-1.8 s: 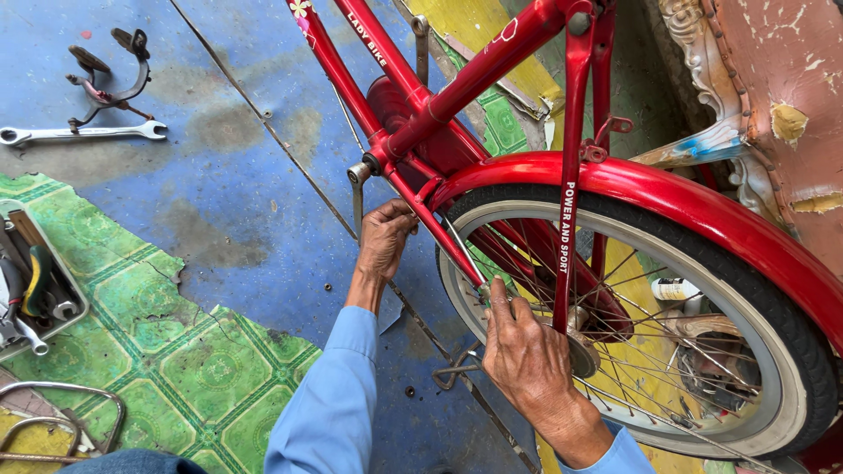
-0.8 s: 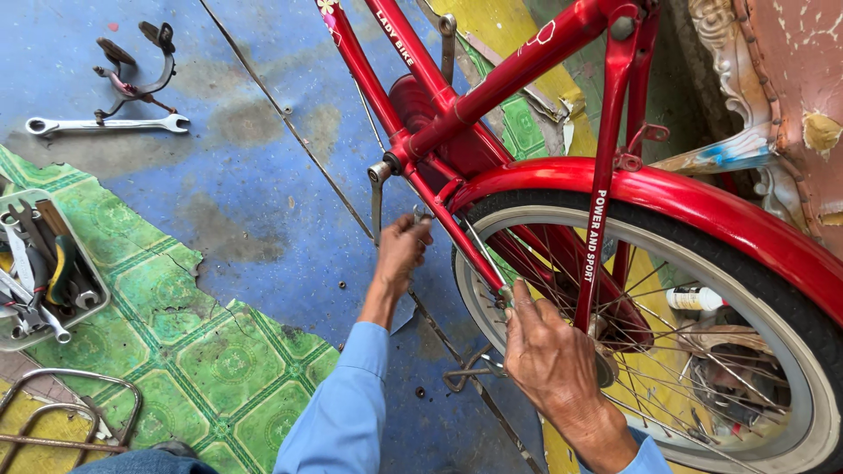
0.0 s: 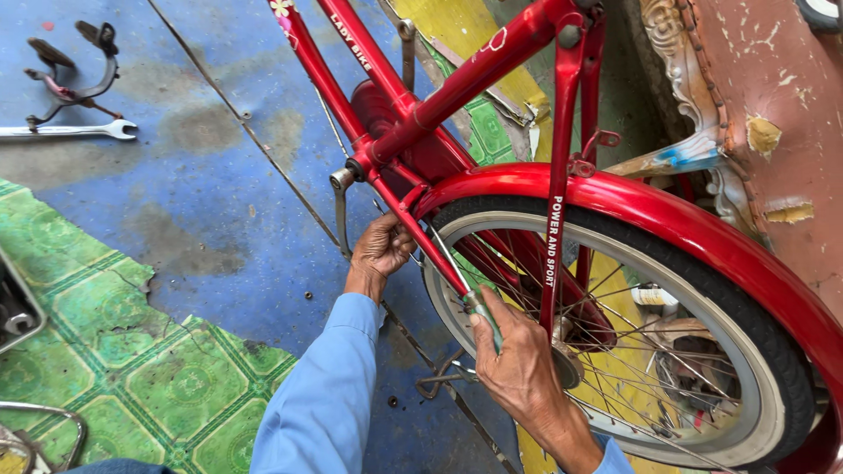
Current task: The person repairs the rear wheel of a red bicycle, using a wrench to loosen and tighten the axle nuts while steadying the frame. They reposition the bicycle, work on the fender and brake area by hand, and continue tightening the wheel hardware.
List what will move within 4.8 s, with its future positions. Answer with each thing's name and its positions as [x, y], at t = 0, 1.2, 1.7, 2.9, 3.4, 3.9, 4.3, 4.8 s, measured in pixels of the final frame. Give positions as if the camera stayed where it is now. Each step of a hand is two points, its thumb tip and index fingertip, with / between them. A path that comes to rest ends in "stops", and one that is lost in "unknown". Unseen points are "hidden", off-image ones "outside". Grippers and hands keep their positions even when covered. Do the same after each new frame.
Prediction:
left hand: [403, 211]/[396, 216] [401, 212]/[398, 215] [397, 231]/[400, 241] [404, 219]/[406, 214] [408, 220]/[407, 213] [403, 226]/[407, 213] [401, 221]/[405, 209] [404, 217]/[407, 203]
right hand: [476, 318]/[482, 285] [466, 308]/[472, 280] [457, 309]/[462, 288] [458, 308]/[463, 284] stops

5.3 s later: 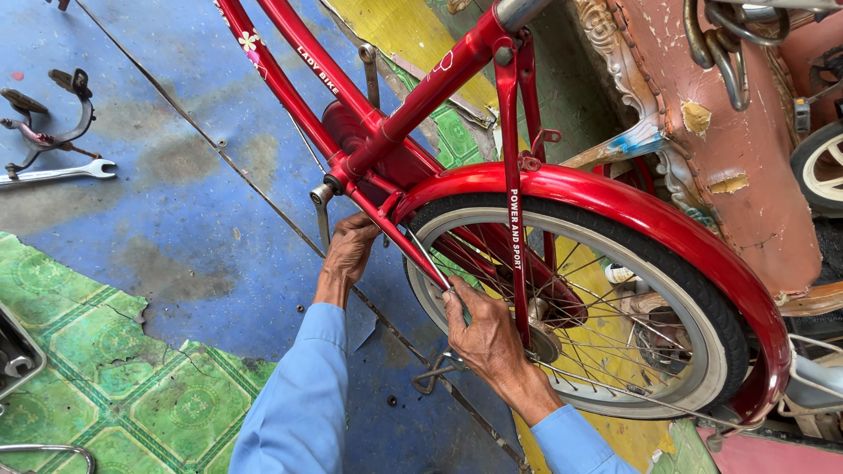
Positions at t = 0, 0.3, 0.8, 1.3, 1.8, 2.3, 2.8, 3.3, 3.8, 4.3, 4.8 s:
small silver wrench: [383, 237] [378, 245] [372, 252] [366, 255] [374, 237] [366, 238] [368, 236] stops
left hand: [385, 225]/[387, 212] [382, 229]/[386, 218] [380, 233]/[385, 225] [377, 232]/[383, 220] [373, 242]/[376, 232] [382, 228]/[384, 227] [384, 225]/[385, 226] [382, 227]/[385, 228] [382, 227]/[385, 225] [387, 220]/[387, 223] [388, 217]/[389, 219]

